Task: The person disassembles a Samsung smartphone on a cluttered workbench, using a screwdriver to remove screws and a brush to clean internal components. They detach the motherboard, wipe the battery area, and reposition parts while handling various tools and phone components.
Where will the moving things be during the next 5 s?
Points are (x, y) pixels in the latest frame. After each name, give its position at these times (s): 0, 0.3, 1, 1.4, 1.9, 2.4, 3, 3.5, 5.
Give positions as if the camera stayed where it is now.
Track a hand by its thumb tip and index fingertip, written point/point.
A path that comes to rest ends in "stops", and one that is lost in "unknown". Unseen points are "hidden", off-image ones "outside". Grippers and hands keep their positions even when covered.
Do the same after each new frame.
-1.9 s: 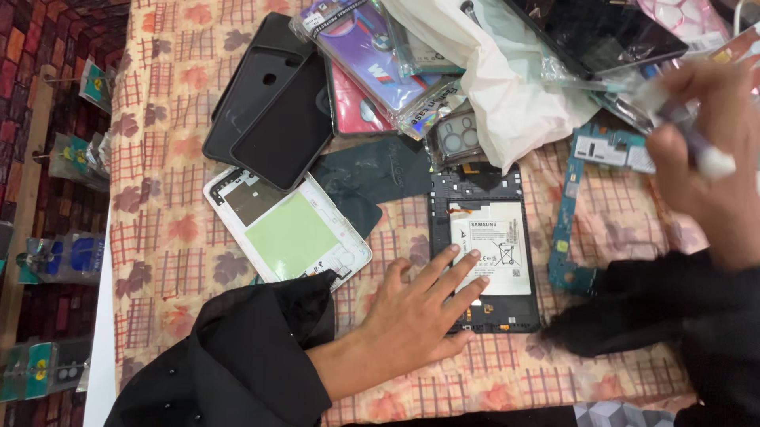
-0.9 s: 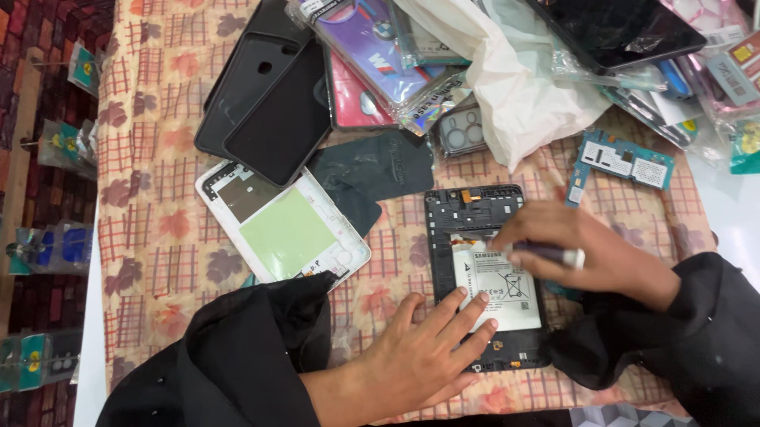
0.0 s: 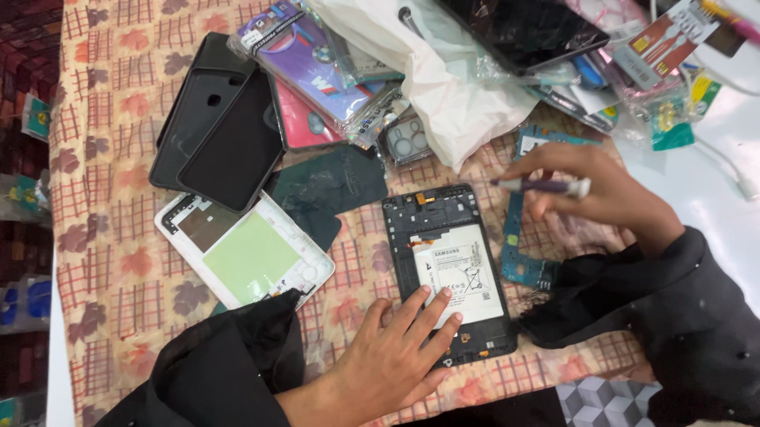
purple and white screwdriver: (543, 186) (524, 178) (482, 207) stops
yellow and pink toothbrush: (734, 20) (734, 20) (734, 20) hidden hidden hidden hidden (491, 200) (518, 262)
left hand: (443, 375)/(453, 316) (443, 377)/(452, 316) (448, 378)/(454, 318) (449, 384)/(459, 322) (446, 382)/(455, 323) (448, 380)/(453, 322) (445, 377)/(451, 318) (445, 374)/(451, 315) (435, 334)/(416, 342)
right hand: (531, 216)/(509, 177) (510, 204)/(495, 173) (558, 186)/(538, 143) (506, 204)/(488, 168) (511, 204)/(496, 174) (533, 194)/(519, 172) (591, 176)/(579, 162) (523, 204)/(505, 185) (551, 270)/(529, 264)

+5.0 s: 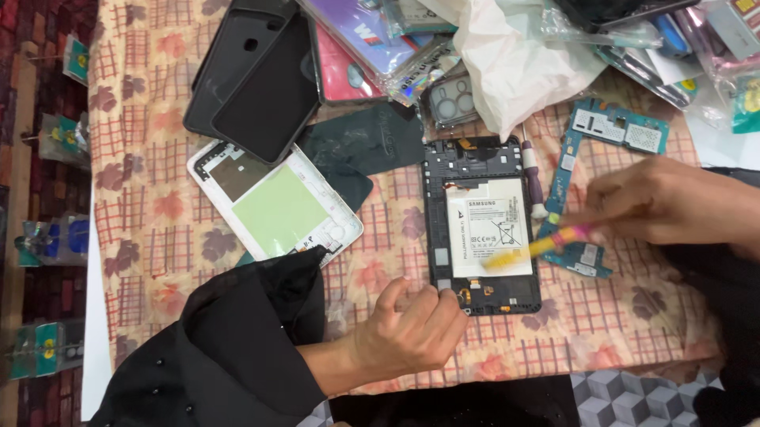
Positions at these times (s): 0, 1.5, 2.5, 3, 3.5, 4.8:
blue C-shaped motherboard: (560, 184) (560, 184) (560, 184) (560, 184) (560, 184) (545, 174)
yellow and pink toothbrush: (556, 241) (516, 270) (497, 192) (508, 177) (657, 102) hidden
opened black Samsung device with white battery: (481, 225) (481, 225) (481, 225) (481, 225) (465, 238) (467, 257)
left hand: (458, 308)/(438, 315) (460, 343)/(431, 308) (448, 344)/(435, 318) (454, 341)/(438, 333) (463, 341)/(473, 273) (470, 366)/(468, 322)
right hand: (592, 253)/(567, 244) (558, 269)/(529, 253) (542, 211)/(521, 190) (542, 190)/(533, 167) (693, 108)/(703, 96) (617, 139)/(636, 93)

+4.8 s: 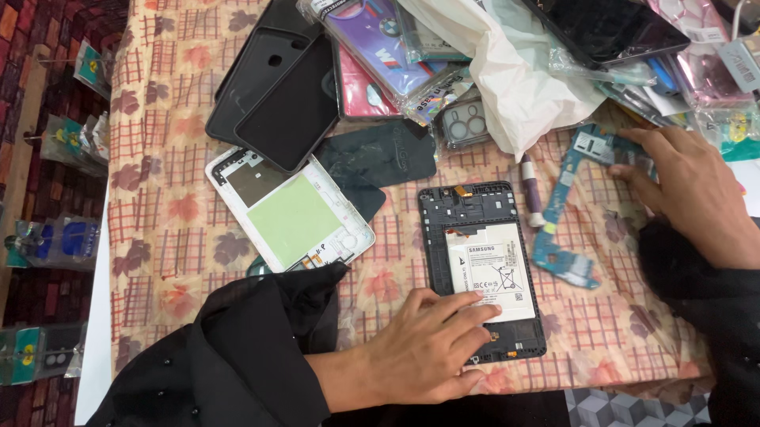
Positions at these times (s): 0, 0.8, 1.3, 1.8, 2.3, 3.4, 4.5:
blue C-shaped motherboard: (558, 197) (468, 338) (403, 310) (427, 298) (447, 288) (444, 287) (439, 264)
left hand: (480, 379)/(479, 336) (447, 300)/(440, 239) (430, 236)/(426, 198) (427, 238)/(427, 201) (447, 248)/(433, 180) (452, 284)/(437, 212) (474, 385)/(499, 297)
right hand: (616, 171)/(635, 131) (522, 262)/(512, 253) (488, 217)/(478, 193) (525, 192)/(514, 182) (497, 228)/(490, 191) (499, 222)/(490, 196) (504, 315)/(498, 295)

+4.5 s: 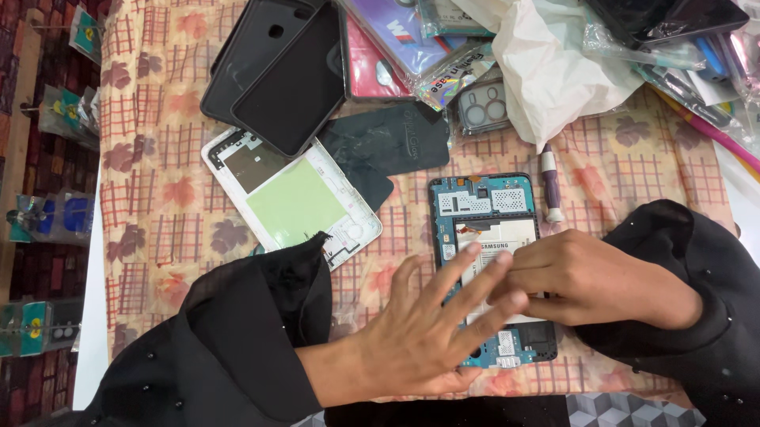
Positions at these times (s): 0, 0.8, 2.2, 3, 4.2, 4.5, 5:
blue C-shaped motherboard: (450, 263) (453, 282) (449, 280) (447, 273) (447, 267) (446, 267) (446, 274)
left hand: (481, 384)/(514, 297) (482, 383)/(526, 367) (480, 333)/(468, 247) (479, 355)/(475, 333) (466, 363)/(466, 328) (458, 285)/(457, 213) (461, 292)/(457, 217)
right hand: (518, 314)/(512, 292) (496, 329)/(494, 313) (515, 345)/(497, 326) (534, 360)/(518, 350) (493, 196)/(487, 177) (483, 187)/(478, 177) (494, 192)/(473, 180)

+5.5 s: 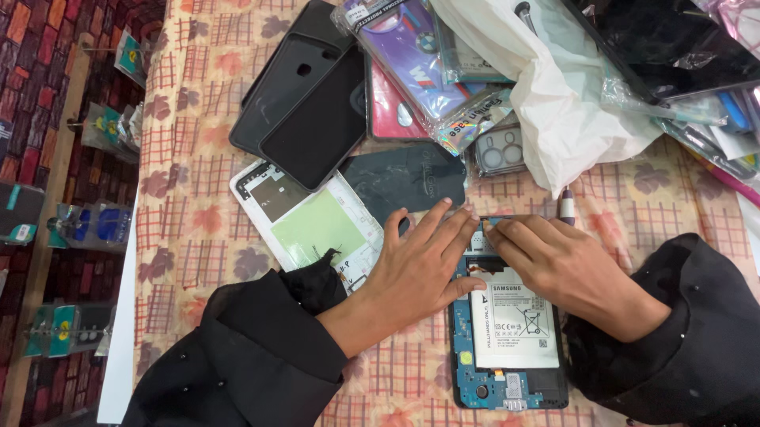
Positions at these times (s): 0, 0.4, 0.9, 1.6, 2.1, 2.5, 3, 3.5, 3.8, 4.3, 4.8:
left hand: (486, 286)/(471, 217) (487, 284)/(467, 224) (484, 289)/(476, 227) (475, 271)/(465, 219) (477, 291)/(468, 220) (466, 310)/(464, 236) stops
right hand: (519, 259)/(497, 231) (508, 261)/(498, 241) (525, 219)/(502, 214) (517, 244)/(503, 219) (502, 252)/(491, 222) (503, 295)/(481, 275) (512, 294)/(481, 278) (510, 286)/(482, 280) (504, 289)/(479, 280) (500, 288)/(479, 280) (494, 289)/(471, 280)

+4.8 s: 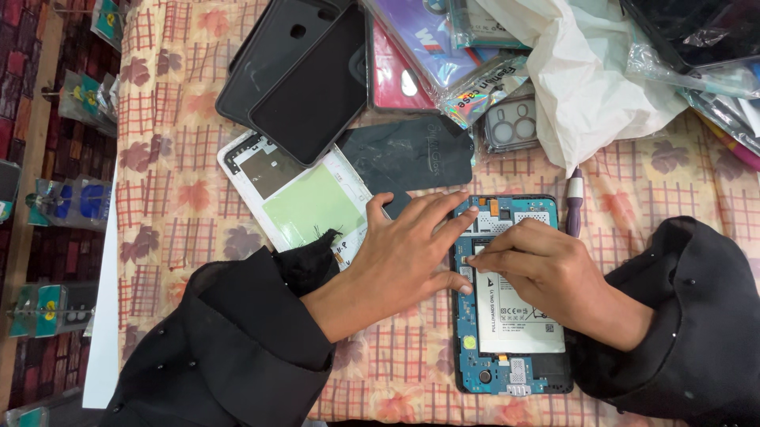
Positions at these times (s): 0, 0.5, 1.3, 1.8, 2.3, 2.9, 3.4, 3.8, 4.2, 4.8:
right hand: (498, 268)/(474, 259) (497, 270)/(478, 253) (497, 266)/(478, 245) (516, 291)/(472, 255) (522, 301)/(479, 268) (523, 295)/(479, 266) (496, 268)/(488, 224) (514, 249)/(503, 212) (515, 216)/(492, 192) (524, 211)/(492, 188)

